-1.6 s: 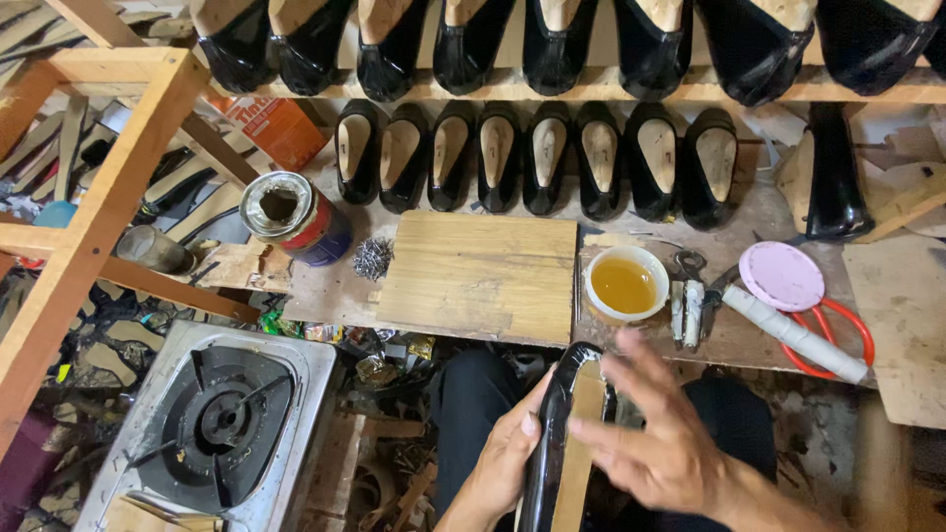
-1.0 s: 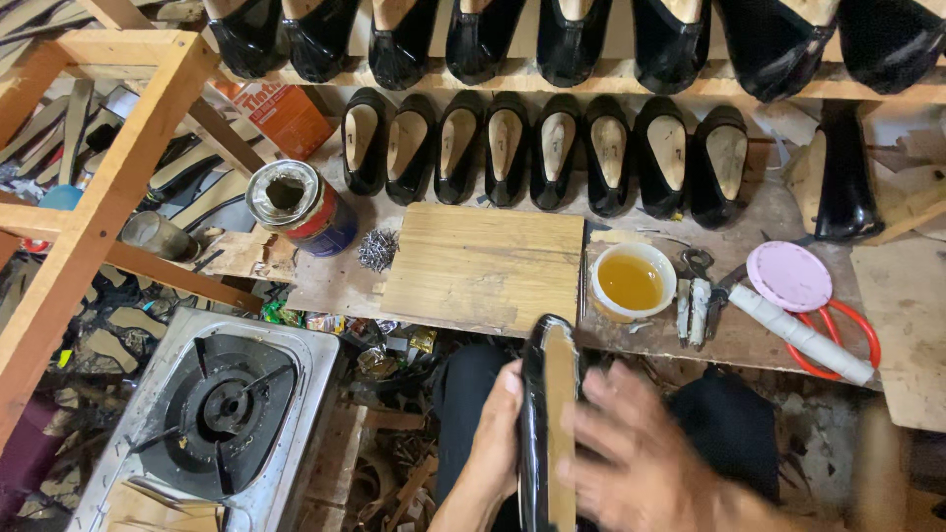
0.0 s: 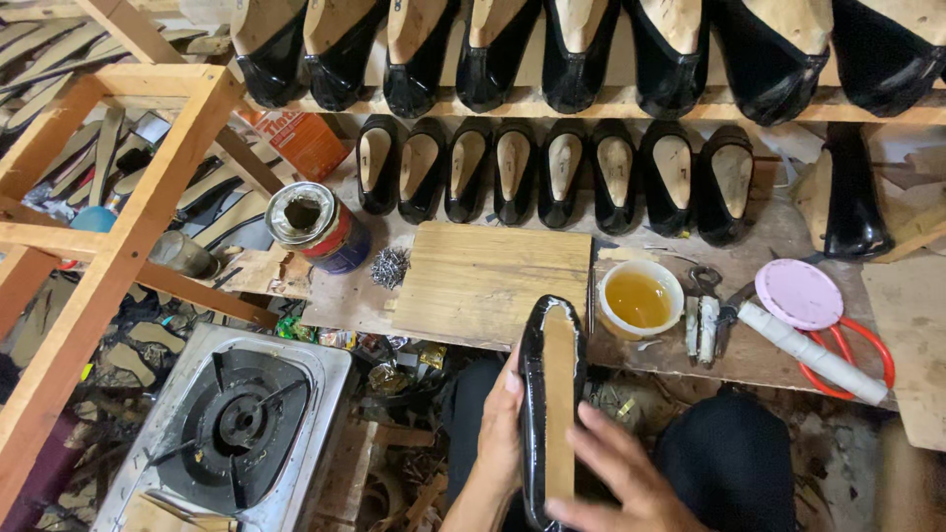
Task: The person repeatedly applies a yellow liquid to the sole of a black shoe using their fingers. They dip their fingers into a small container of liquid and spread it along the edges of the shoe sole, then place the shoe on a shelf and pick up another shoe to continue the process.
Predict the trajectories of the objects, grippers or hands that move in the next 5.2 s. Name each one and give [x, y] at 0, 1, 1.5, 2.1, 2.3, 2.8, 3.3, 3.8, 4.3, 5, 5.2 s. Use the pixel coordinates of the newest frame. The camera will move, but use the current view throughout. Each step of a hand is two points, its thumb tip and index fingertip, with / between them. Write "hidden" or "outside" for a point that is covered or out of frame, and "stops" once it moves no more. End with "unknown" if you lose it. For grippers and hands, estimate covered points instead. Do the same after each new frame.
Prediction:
black shoe on wooden last: [553, 411] [582, 410] [579, 417] [569, 415] [543, 408] [525, 410] [549, 421] [578, 430] stops
left hand: [509, 374]/[539, 331] [552, 357]/[578, 333] [541, 356]/[585, 366] [530, 360]/[574, 355] [496, 378]/[509, 339] [486, 402]/[508, 352] [515, 426]/[537, 357] [544, 436]/[568, 362] [560, 454]/[574, 376] [553, 444]/[570, 366] [565, 453]/[574, 373]
right hand: [579, 517]/[548, 493] [592, 528]/[569, 516] outside/[563, 506] [586, 521]/[572, 500] [630, 439]/[629, 416] [637, 324]/[651, 294] [632, 329]/[645, 312] [587, 425]/[577, 368] [602, 420]/[588, 388] [592, 449]/[576, 423] [614, 411]/[603, 378]

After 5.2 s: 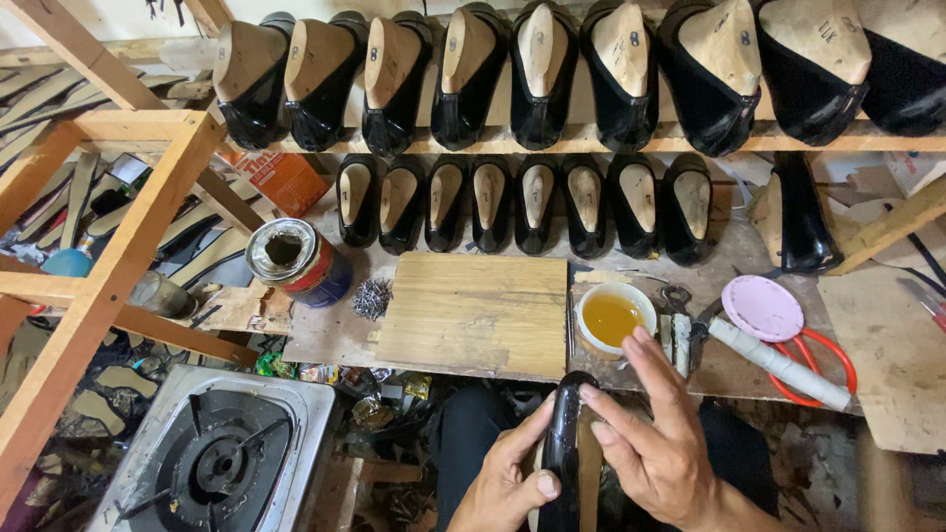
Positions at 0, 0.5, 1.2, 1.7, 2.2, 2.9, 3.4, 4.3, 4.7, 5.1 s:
black shoe on wooden last: [569, 455] [568, 455] [528, 457] [524, 430] [555, 411] [558, 415] [557, 423] [544, 414] stops
left hand: [553, 476]/[559, 395] [557, 478]/[556, 396] [436, 425]/[532, 413] [474, 422]/[505, 384] [514, 411]/[534, 372] [522, 411]/[534, 373] [521, 409]/[537, 376] [495, 395]/[533, 373] [490, 391]/[527, 371] [505, 407]/[513, 365]
right hand: [598, 430]/[585, 398] [598, 420]/[588, 389] [635, 387]/[616, 354] [621, 344]/[631, 339] [552, 512]/[535, 461] [567, 505]/[545, 467] [565, 518]/[540, 482] [553, 515]/[533, 487] [558, 516]/[538, 492] outside/[543, 508]

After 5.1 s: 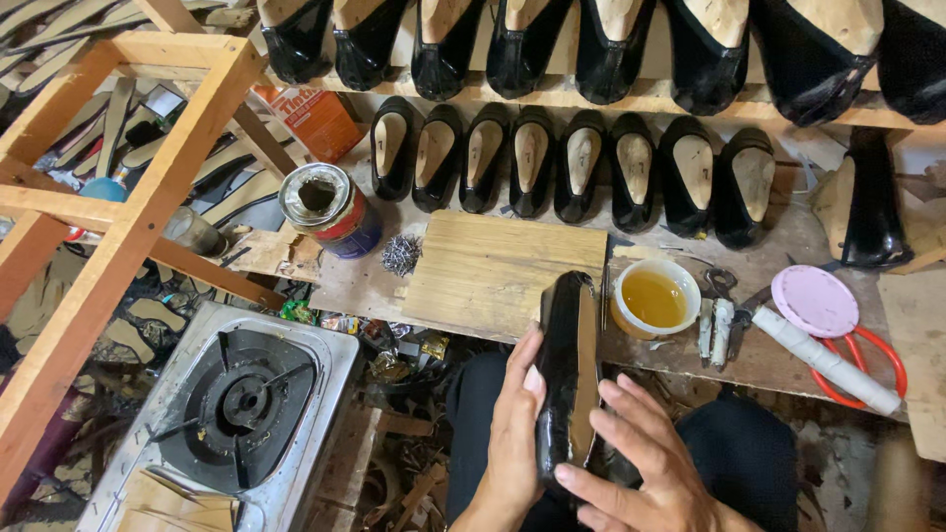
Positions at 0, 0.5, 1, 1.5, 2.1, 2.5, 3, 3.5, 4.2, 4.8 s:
black shoe on wooden last: [568, 381] [574, 387] [548, 377] [550, 383] [538, 408] [548, 415] [576, 415] [567, 403] [567, 411] [577, 427]
left hand: [531, 376]/[541, 335] [542, 401]/[549, 345] [490, 370]/[529, 336] [493, 374]/[532, 343] [496, 416]/[510, 381] [505, 412]/[528, 381] [540, 419]/[556, 372] [539, 400]/[544, 358] [539, 431]/[542, 379] [530, 453]/[554, 404]
right hand: [575, 510]/[562, 479] [590, 491]/[574, 463] [587, 494]/[570, 450] [557, 507]/[545, 473] [629, 323]/[649, 286] [627, 396]/[608, 378] [598, 446]/[578, 410] [574, 491]/[560, 458] [582, 486]/[572, 459] [612, 422]/[599, 392]

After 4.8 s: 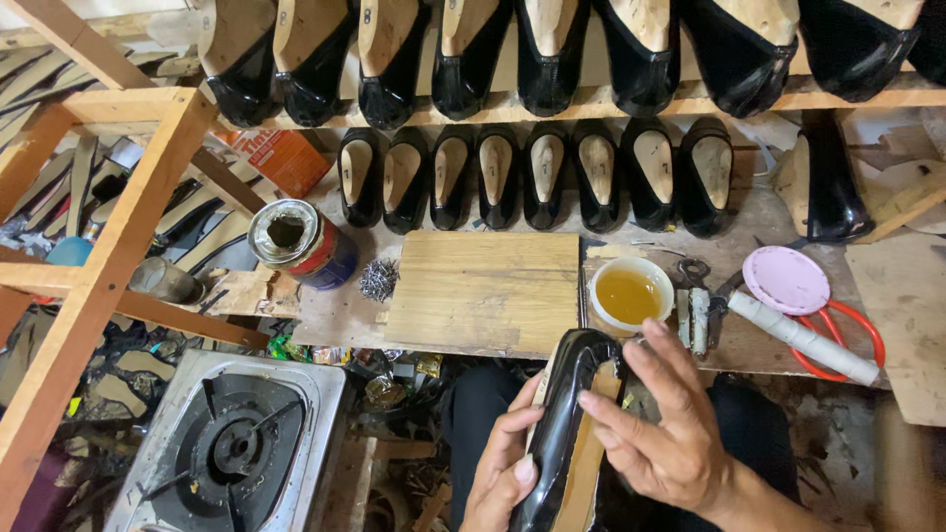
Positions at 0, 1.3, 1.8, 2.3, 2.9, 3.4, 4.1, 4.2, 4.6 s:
black shoe on wooden last: [569, 433] [544, 426] [547, 427] [548, 427] [537, 432] [552, 431] [554, 433] [557, 434] [562, 439]
left hand: [526, 465]/[545, 411] [501, 459]/[517, 418] [511, 462]/[526, 420] [515, 460]/[532, 422] [482, 460]/[516, 413] [505, 461]/[525, 422] [519, 462]/[538, 418] stops
right hand: [601, 424]/[584, 396] [606, 399]/[592, 363] [577, 407]/[562, 366] [589, 390]/[579, 356] [596, 403]/[578, 363] [597, 398]/[578, 371] [585, 429]/[565, 402] [592, 423]/[572, 395] [590, 417]/[577, 390]

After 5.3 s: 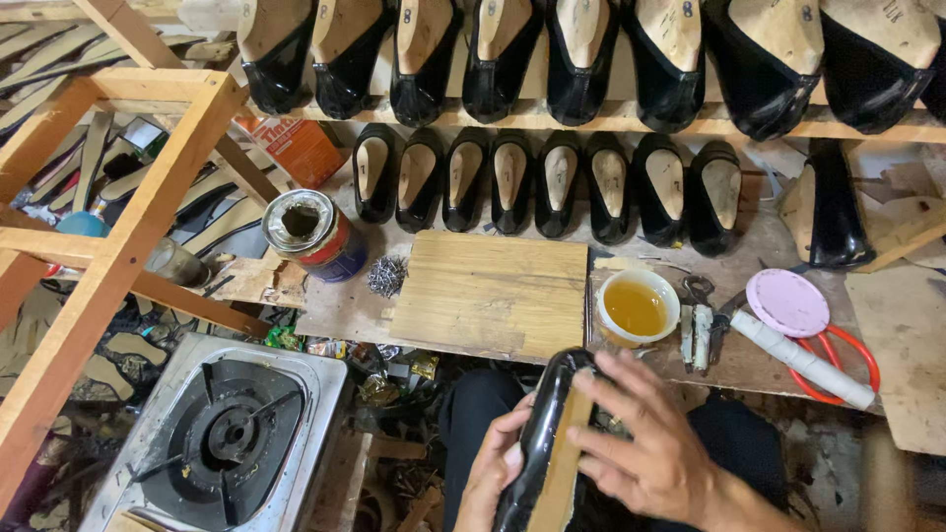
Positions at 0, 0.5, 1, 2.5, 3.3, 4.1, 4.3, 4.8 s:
black shoe on wooden last: [550, 443] [533, 438] [550, 428] [541, 424] [525, 399] [527, 459] [529, 436] [632, 404]
left hand: [515, 453]/[536, 412] [488, 440]/[512, 408] [508, 434]/[535, 400] [506, 402]/[520, 373] [500, 387]/[497, 355] [467, 400]/[554, 412] [460, 394]/[549, 411] [518, 353]/[563, 362]
right hand: [585, 456]/[574, 429] [621, 338]/[637, 307] [576, 473]/[559, 414] [558, 527]/[526, 499] [567, 525]/[554, 474] [640, 477]/[635, 368] [642, 490]/[643, 372] [712, 489]/[708, 394]

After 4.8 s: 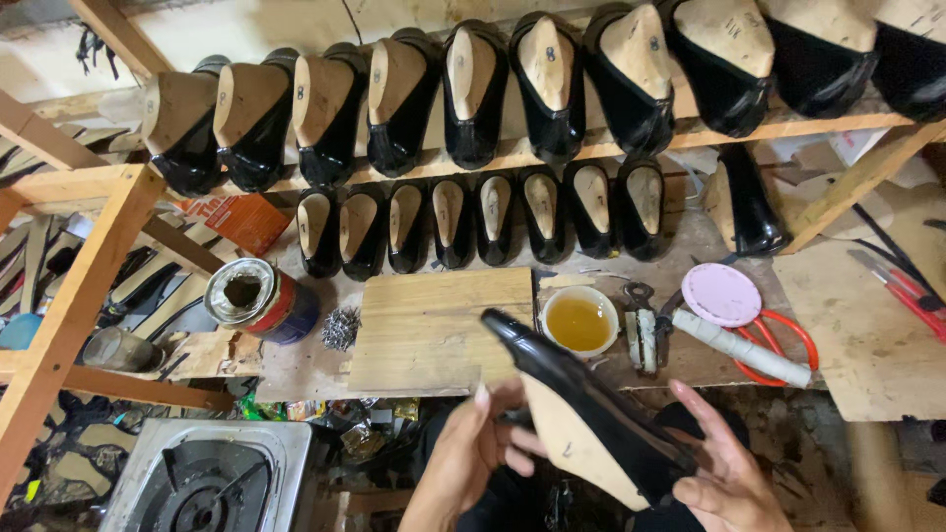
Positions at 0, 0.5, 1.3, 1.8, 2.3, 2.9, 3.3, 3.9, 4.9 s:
black shoe on wooden last: [594, 417] [733, 393] [736, 265] [689, 203] [692, 213] stops
black shoe on wooden last: [640, 207] [646, 207] [558, 272] [427, 378] [435, 376] [435, 346] stops
black shoe on wooden last: [316, 231] [316, 231] [316, 231] [316, 231] [316, 231] [316, 231] [312, 225] hidden [272, 250]
black shoe on wooden last: [361, 232] [361, 232] [361, 232] [361, 232] [361, 232] [361, 232] [361, 232] [361, 232] [317, 213]
left hand: [478, 385]/[527, 385] [664, 253]/[629, 225] [518, 317]/[508, 286] [411, 415]/[380, 380] [415, 416]/[403, 393] [407, 380]/[399, 361] [345, 242]/[339, 227] [312, 216]/[312, 213] [370, 229]/[344, 233]
right hand: [685, 488]/[672, 391] [766, 439]/[814, 386] [760, 329]/[817, 295] [678, 221]/[731, 189] [730, 260]/[788, 213] [702, 313]/[730, 264] [696, 314]/[716, 271] [695, 324]/[720, 295] [700, 328]/[715, 300]

